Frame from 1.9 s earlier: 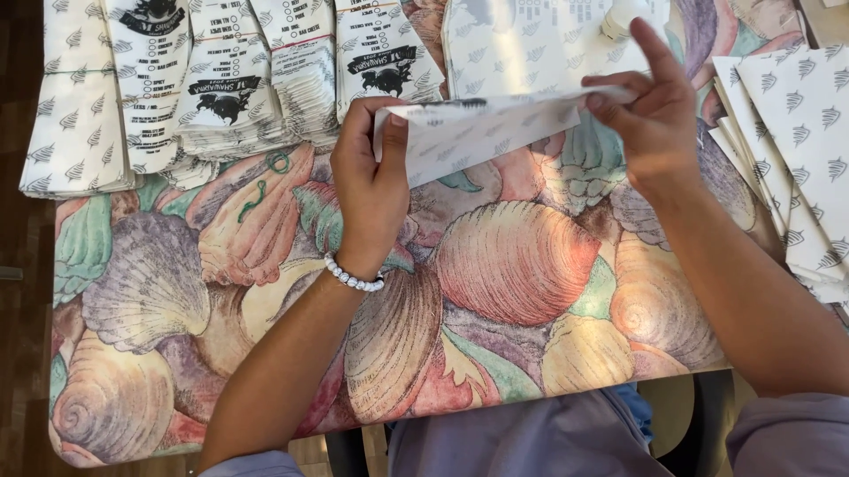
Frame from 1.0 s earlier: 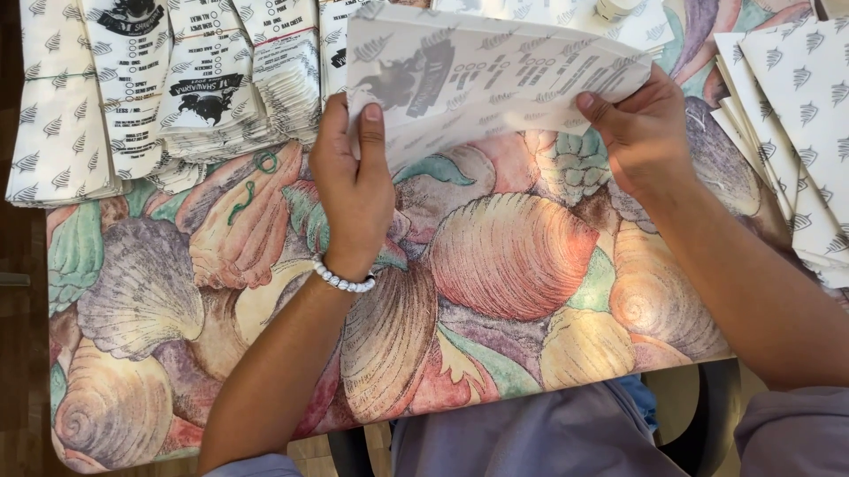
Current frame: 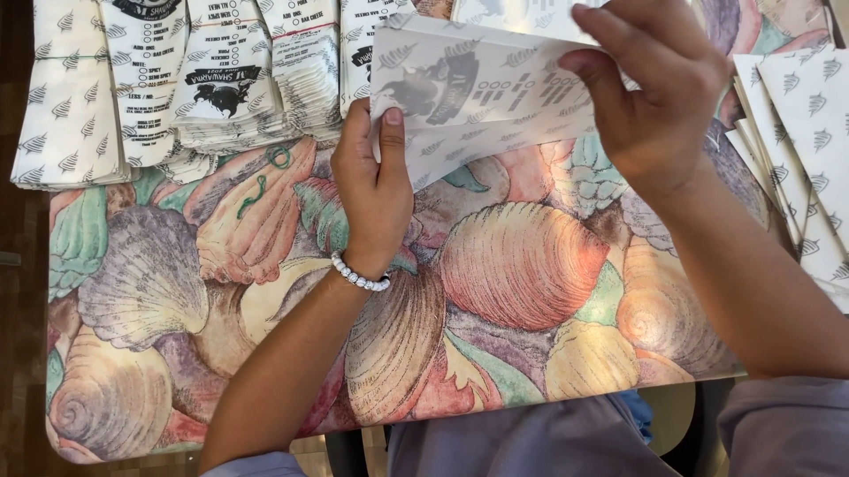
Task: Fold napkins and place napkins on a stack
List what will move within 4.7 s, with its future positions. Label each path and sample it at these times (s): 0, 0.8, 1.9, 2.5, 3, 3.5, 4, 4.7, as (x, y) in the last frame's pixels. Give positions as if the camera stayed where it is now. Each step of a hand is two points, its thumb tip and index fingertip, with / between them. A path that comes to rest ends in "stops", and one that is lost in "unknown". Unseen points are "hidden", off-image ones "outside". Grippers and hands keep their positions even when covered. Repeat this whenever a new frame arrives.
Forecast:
white printed paper napkin: (491, 93) (550, 275) (524, 269) (530, 277) (532, 270) (526, 273) (529, 262) (525, 270)
left hand: (393, 111)/(396, 125) (406, 251)/(397, 203) (419, 203)/(427, 199) (422, 215)/(438, 207) (437, 215)/(433, 222) (428, 223)/(455, 195) (440, 239)/(449, 191) (444, 242)/(476, 195)
right hand: (568, 42)/(587, 14) (542, 171)/(547, 176) (547, 196)/(527, 202) (562, 203)/(497, 192) (552, 212)/(483, 193) (526, 194)/(463, 188) (586, 177)/(553, 167) (594, 200)/(536, 197)

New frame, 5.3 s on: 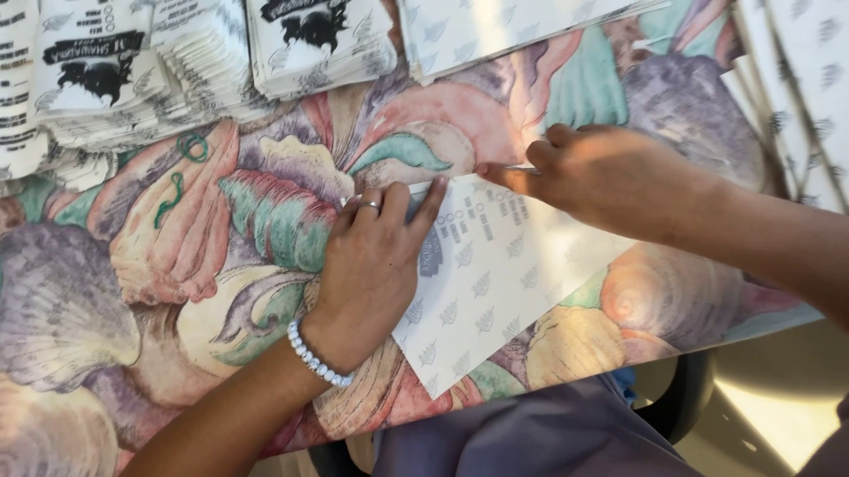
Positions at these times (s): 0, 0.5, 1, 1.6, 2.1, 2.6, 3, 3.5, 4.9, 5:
white printed paper napkin: (497, 265) (493, 255) (495, 274) (498, 297) (506, 257) (511, 247) (564, 61) (628, 169) (591, 189) (601, 190)
left hand: (396, 229)/(441, 175) (398, 233)/(421, 179) (415, 235)/(430, 189) (433, 242)/(439, 195) (449, 212)/(448, 178) (496, 183)/(487, 163) (449, 139)/(435, 116) (434, 318)/(436, 183) (436, 197)/(442, 184) (446, 211)/(450, 198)
right hand: (575, 164)/(483, 164) (607, 161)/(576, 160) (494, 194)/(507, 188) (477, 220)/(472, 205) (608, 175)/(594, 165) (680, 161)/(725, 107) (633, 93)/outside (707, 158)/(700, 83) (524, 314)/(505, 283) (528, 307)/(504, 279)

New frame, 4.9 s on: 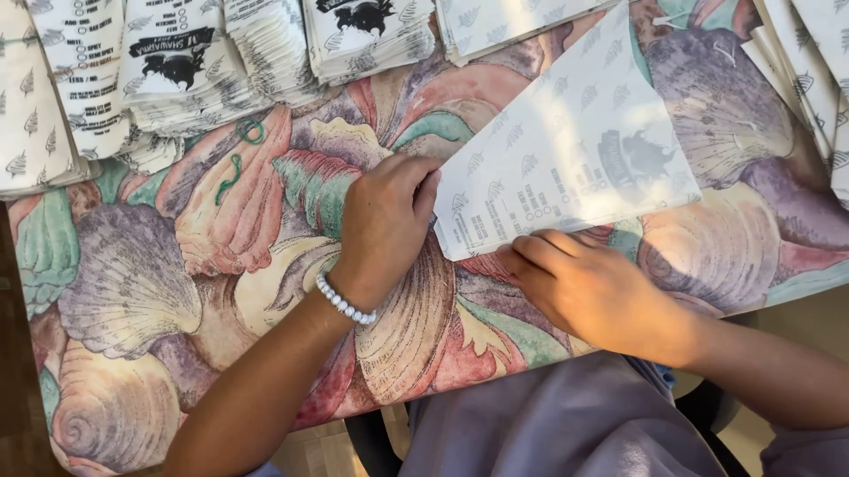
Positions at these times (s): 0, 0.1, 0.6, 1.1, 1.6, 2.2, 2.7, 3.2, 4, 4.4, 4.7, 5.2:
white printed paper napkin: (577, 159) (587, 160) (596, 184) (597, 187) (576, 191) (569, 196) (568, 194) (569, 194) (561, 180) (555, 174) (558, 190) (564, 188)
left hand: (438, 174)/(443, 164) (447, 185)/(451, 175) (468, 260)/(476, 253) (473, 264)/(472, 259) (451, 270)/(476, 255) (441, 287)/(483, 250) (442, 277)/(480, 248) (448, 266)/(474, 242) (437, 280)/(466, 254) (424, 287)/(499, 232) (434, 277)/(511, 239) (470, 255)/(515, 249)
right hand: (523, 281)/(504, 253) (527, 276)/(503, 250) (538, 290)/(510, 263) (535, 258)/(514, 245) (598, 240)/(577, 240) (633, 219)/(621, 217) (637, 221)/(638, 217) (639, 218)/(637, 221) (502, 235)/(473, 205) (517, 199)/(495, 178) (634, 136)/(624, 125) (624, 218)/(598, 221)

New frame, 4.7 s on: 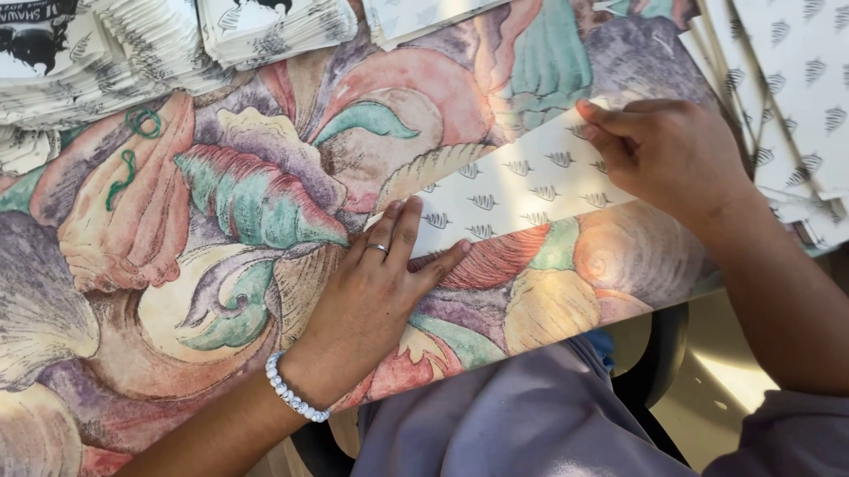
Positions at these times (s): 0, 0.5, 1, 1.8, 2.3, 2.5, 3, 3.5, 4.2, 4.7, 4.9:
white printed paper napkin: (517, 183) (520, 181) (516, 179) (511, 177) (507, 182) (507, 180) (509, 179) (496, 192) (511, 193) (498, 206) (589, 118)
left hand: (389, 278)/(468, 237) (426, 254)/(472, 247) (434, 256)/(479, 222) (430, 259)/(490, 236) (449, 261)/(478, 240) (431, 249)/(467, 228) (429, 242)/(471, 226) (433, 254)/(468, 229) (452, 181)/(468, 152) (485, 195)/(476, 161) (578, 133)/(567, 106)
right hand: (595, 125)/(585, 113) (584, 213)/(558, 216) (587, 214)/(583, 214) (543, 225)/(526, 228) (579, 206)/(562, 212) (583, 204)/(563, 213) (591, 207)/(581, 215) (507, 189)/(503, 169) (610, 180)/(634, 154) (608, 217)/(665, 160) (661, 195)/(746, 134)

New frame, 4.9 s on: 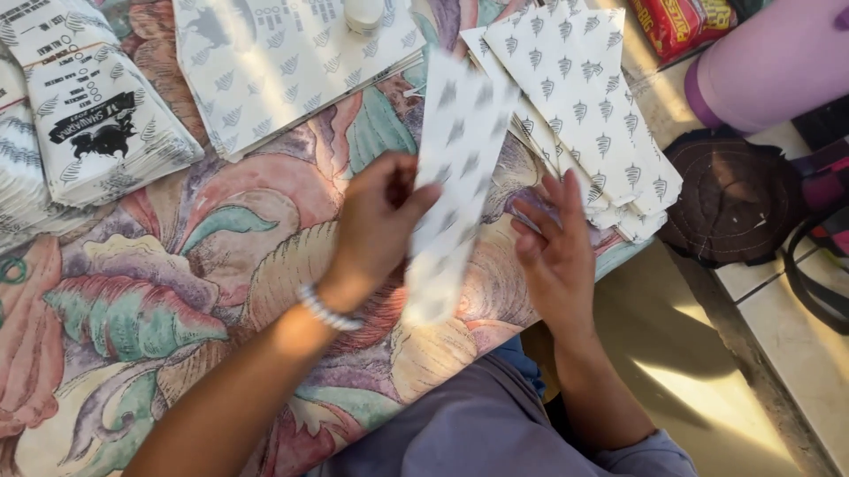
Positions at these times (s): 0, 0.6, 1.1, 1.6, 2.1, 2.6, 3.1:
white printed paper napkin: (454, 179) (597, 120) stops
left hand: (442, 195)/(429, 174) (334, 133)/(308, 98) (312, 131)/(285, 118) (294, 157)/(294, 144) (294, 128)/(280, 110) (270, 142)/(282, 121) (257, 129)/(265, 117)
right hand: (519, 232)/(568, 171) (501, 67)/(525, 13) (318, 124)/(324, 124) (316, 92)/(319, 88) (312, 126)/(304, 124) (307, 58)/(311, 65) (294, 128)/(291, 112)

